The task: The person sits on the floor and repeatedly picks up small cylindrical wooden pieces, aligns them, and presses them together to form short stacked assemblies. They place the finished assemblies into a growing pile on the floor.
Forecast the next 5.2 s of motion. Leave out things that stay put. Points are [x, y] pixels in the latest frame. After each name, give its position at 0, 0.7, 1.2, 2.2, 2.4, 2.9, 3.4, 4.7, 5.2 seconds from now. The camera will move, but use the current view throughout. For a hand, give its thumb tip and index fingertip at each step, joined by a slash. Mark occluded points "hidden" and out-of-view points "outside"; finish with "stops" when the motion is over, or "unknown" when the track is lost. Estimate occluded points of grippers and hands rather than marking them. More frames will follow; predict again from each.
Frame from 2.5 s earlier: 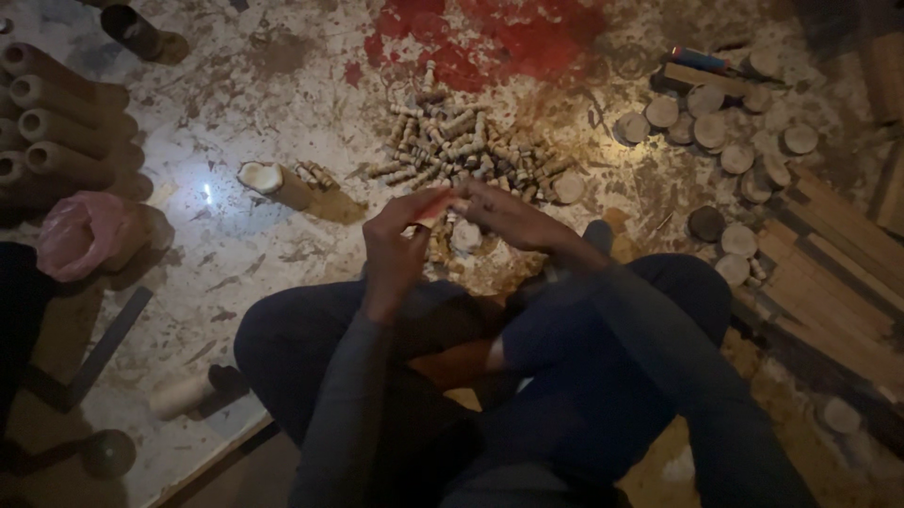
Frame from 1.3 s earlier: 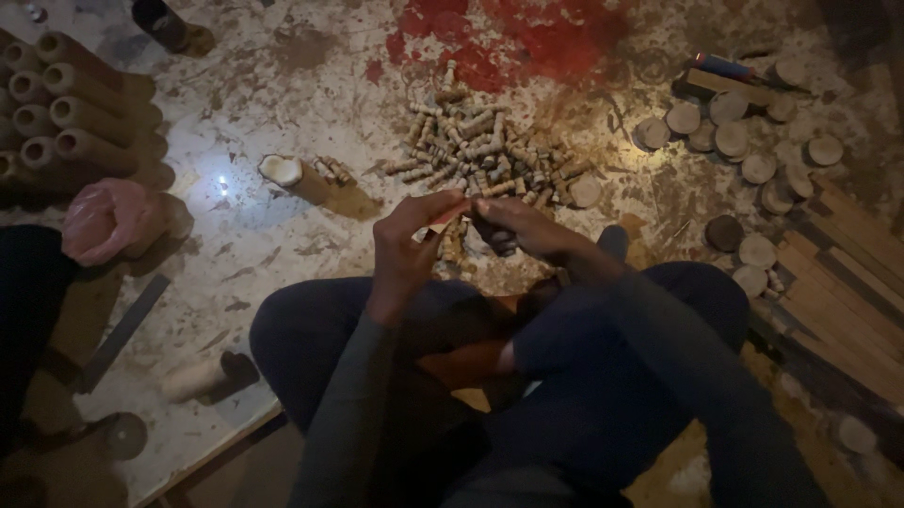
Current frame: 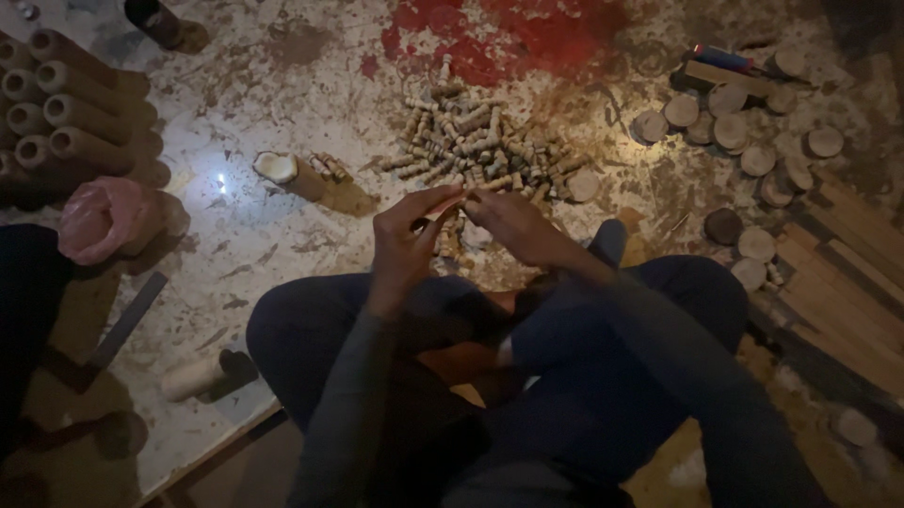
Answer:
left hand: [448, 209]/[453, 185] [446, 202]/[448, 178] [444, 216]/[460, 185] [444, 204]/[450, 169] [445, 210]/[449, 168] [440, 212]/[446, 172] [416, 200]/[426, 167] [454, 211]/[463, 188] [453, 211]/[459, 188]
right hand: [471, 201]/[471, 209] [465, 214]/[466, 199] [474, 187]/[462, 204] [479, 193]/[474, 197] [478, 190]/[474, 184] [475, 189]/[471, 181] [474, 195]/[468, 188] [476, 203]/[481, 193] [478, 192]/[486, 198]

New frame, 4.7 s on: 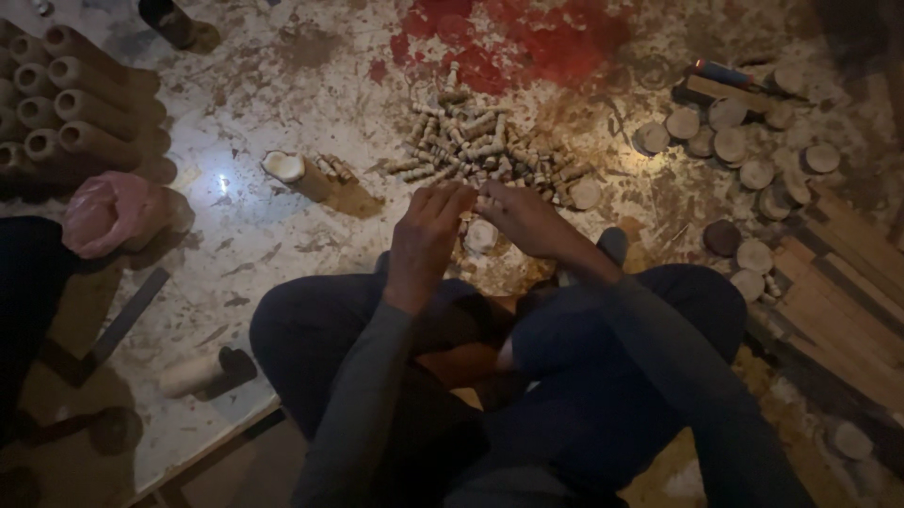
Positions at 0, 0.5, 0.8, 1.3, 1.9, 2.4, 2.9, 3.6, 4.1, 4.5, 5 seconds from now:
small turned wooden peg: [479, 202] [482, 197] [483, 201] [483, 187] [492, 195] [494, 214] [488, 212] [484, 212] [479, 210] stops
folded red sandpaper piece: hidden hidden [460, 213] [444, 200] [480, 206] [480, 220] [468, 218] [457, 214] stops
left hand: [458, 214]/[468, 192] [457, 215]/[464, 192] [468, 222]/[462, 196] [448, 202]/[450, 175] [463, 218]/[482, 180] [470, 226]/[487, 199] [467, 230]/[477, 198] [467, 215]/[470, 197] [467, 210]/[468, 196] stops
right hand: [479, 208]/[484, 198] [482, 197]/[490, 203] [476, 212]/[480, 201] [481, 200]/[487, 184] [491, 195]/[491, 210] [495, 217]/[487, 222] [490, 215]/[486, 214] [485, 218]/[477, 206] [482, 215]/[476, 213] [489, 202]/[474, 205] [480, 212]/[472, 215]

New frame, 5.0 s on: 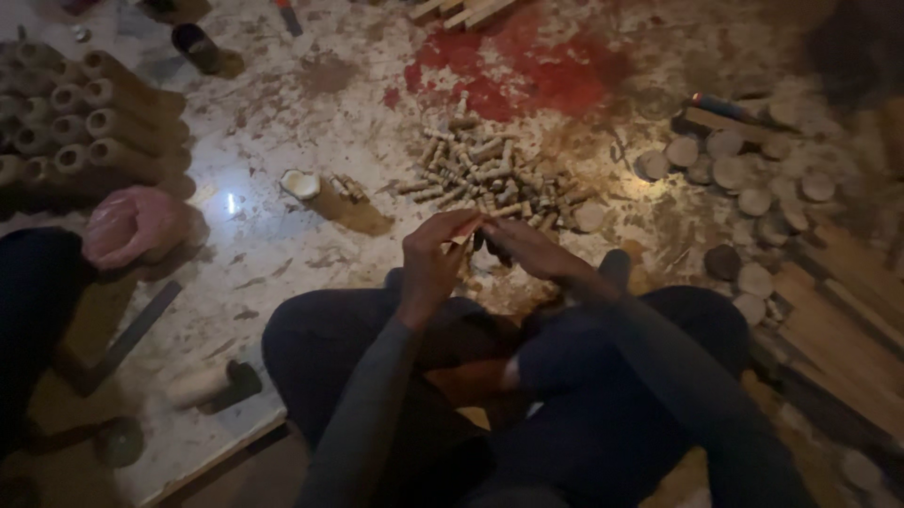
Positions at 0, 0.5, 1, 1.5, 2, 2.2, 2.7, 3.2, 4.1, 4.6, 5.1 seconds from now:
small turned wooden peg: [484, 224] [482, 222] [482, 224] [477, 228] [475, 223] [473, 222] [498, 238] [485, 232] [490, 228] [489, 223] [502, 227]
folded red sandpaper piece: [465, 233] [461, 228] [461, 225] [459, 228] [453, 225] [449, 227] [478, 235] [468, 237] [459, 231] [463, 226] [491, 242]
left hand: [467, 235]/[471, 210] [471, 226]/[469, 210] [467, 226]/[467, 205] [469, 228]/[468, 208] [469, 222]/[469, 208] [466, 220]/[466, 206] [489, 235]/[491, 220] [482, 236]/[483, 221] [472, 229]/[469, 216] [452, 242]/[461, 208] [486, 245]/[492, 218]
right hand: [485, 232]/[478, 235] [485, 228]/[475, 233] [481, 227]/[474, 233] [476, 238]/[478, 230] [479, 230]/[485, 227] [484, 233]/[486, 216] [506, 240]/[501, 243] [493, 252]/[496, 246] [493, 235]/[485, 222] [493, 237]/[499, 221] [507, 219]/[505, 237]

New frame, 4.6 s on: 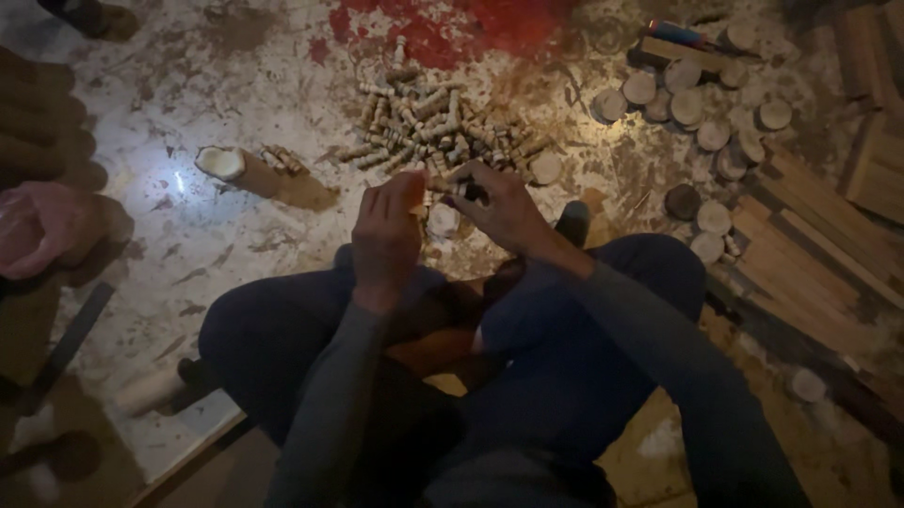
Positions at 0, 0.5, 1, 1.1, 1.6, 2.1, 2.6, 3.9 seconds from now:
small turned wooden peg: [444, 186] [458, 189] [467, 193] [471, 190] [466, 192] [456, 195] [464, 206] [463, 210]
folded red sandpaper piece: [415, 192] [447, 207] [458, 212] [459, 210] [455, 210] [445, 208] [447, 215] [448, 218]
left hand: [407, 211]/[411, 173] [442, 210]/[445, 181] [447, 227]/[457, 190] [447, 228]/[456, 189] [452, 224]/[452, 188] [442, 226]/[443, 193] [461, 223]/[458, 209] [453, 231]/[449, 211]
right hand: [450, 200]/[454, 182] [462, 180]/[462, 199] [474, 180]/[472, 194] [474, 180]/[471, 192] [472, 179]/[479, 189] [466, 191]/[469, 190] [470, 198]/[477, 196] [467, 207]/[474, 200]

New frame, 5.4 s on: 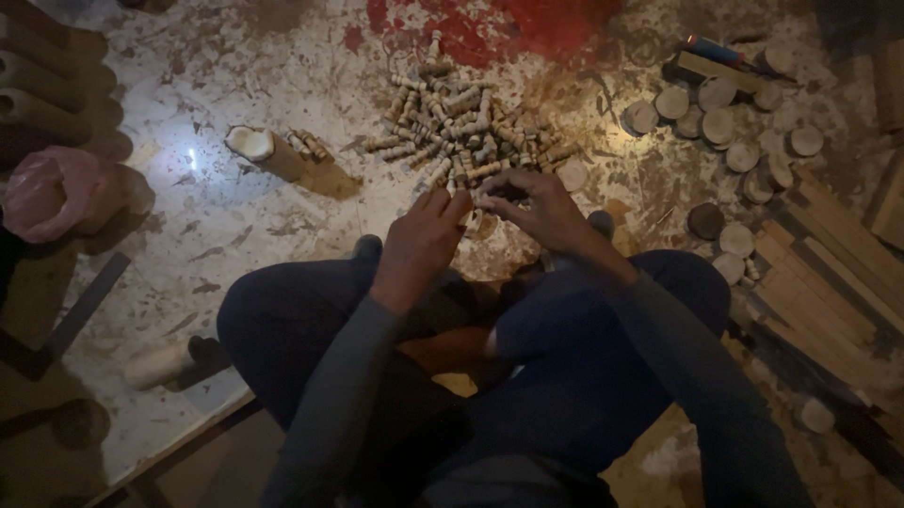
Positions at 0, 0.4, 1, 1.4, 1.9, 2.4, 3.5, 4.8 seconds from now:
small turned wooden peg: [482, 200] [470, 207] [477, 202] [481, 191] [484, 190] [479, 175] [477, 205] [482, 213]
folded red sandpaper piece: [465, 214] [457, 213] [458, 212] [463, 207] [466, 202] [425, 198] [460, 212] [470, 217]
left hand: [461, 227]/[465, 202] [455, 227]/[458, 207] [468, 217]/[468, 204] [461, 220]/[466, 188] [460, 212]/[465, 180] [427, 194]/[430, 168] [454, 220]/[466, 188] [460, 227]/[478, 196]
right hand: [484, 207]/[482, 193] [480, 219]/[476, 197] [490, 207]/[482, 192] [493, 200]/[487, 183] [492, 200]/[485, 178] [500, 178]/[494, 161] [474, 213]/[470, 194] [485, 216]/[482, 214]

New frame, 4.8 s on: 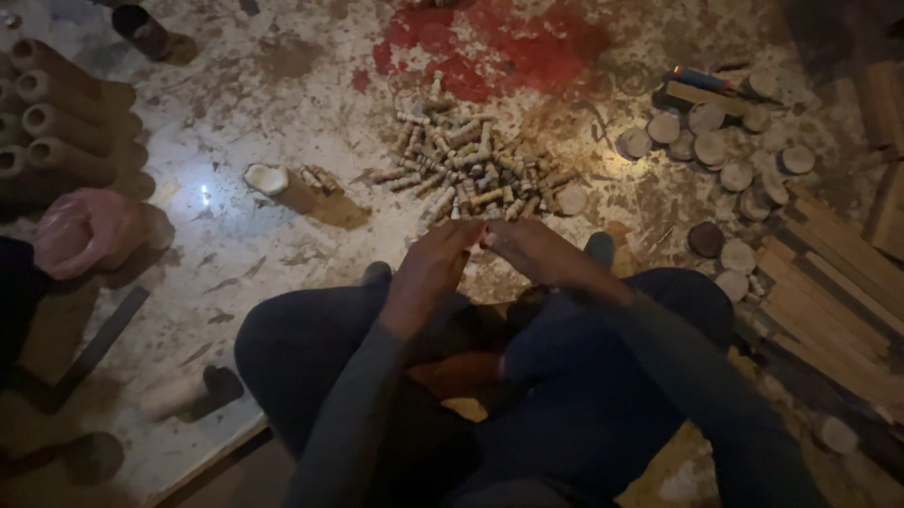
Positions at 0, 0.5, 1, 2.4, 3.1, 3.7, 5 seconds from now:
small turned wooden peg: [486, 237] [488, 226] [496, 224] [477, 231] [472, 229] [474, 227] [471, 216]
folded red sandpaper piece: [475, 241] [477, 235] [484, 229] [449, 238] [445, 235] [448, 230] [439, 224]
left hand: [466, 251]/[482, 221] [461, 242]/[477, 210] [470, 237]/[484, 204] [471, 235]/[473, 228] [462, 228]/[470, 223] [466, 222]/[473, 218] [456, 223]/[450, 211]
right hand: [489, 240]/[486, 239] [492, 221]/[486, 244] [500, 220]/[492, 241] [493, 238]/[495, 224] [486, 241]/[489, 224] [484, 237]/[485, 224] [479, 231]/[482, 213]

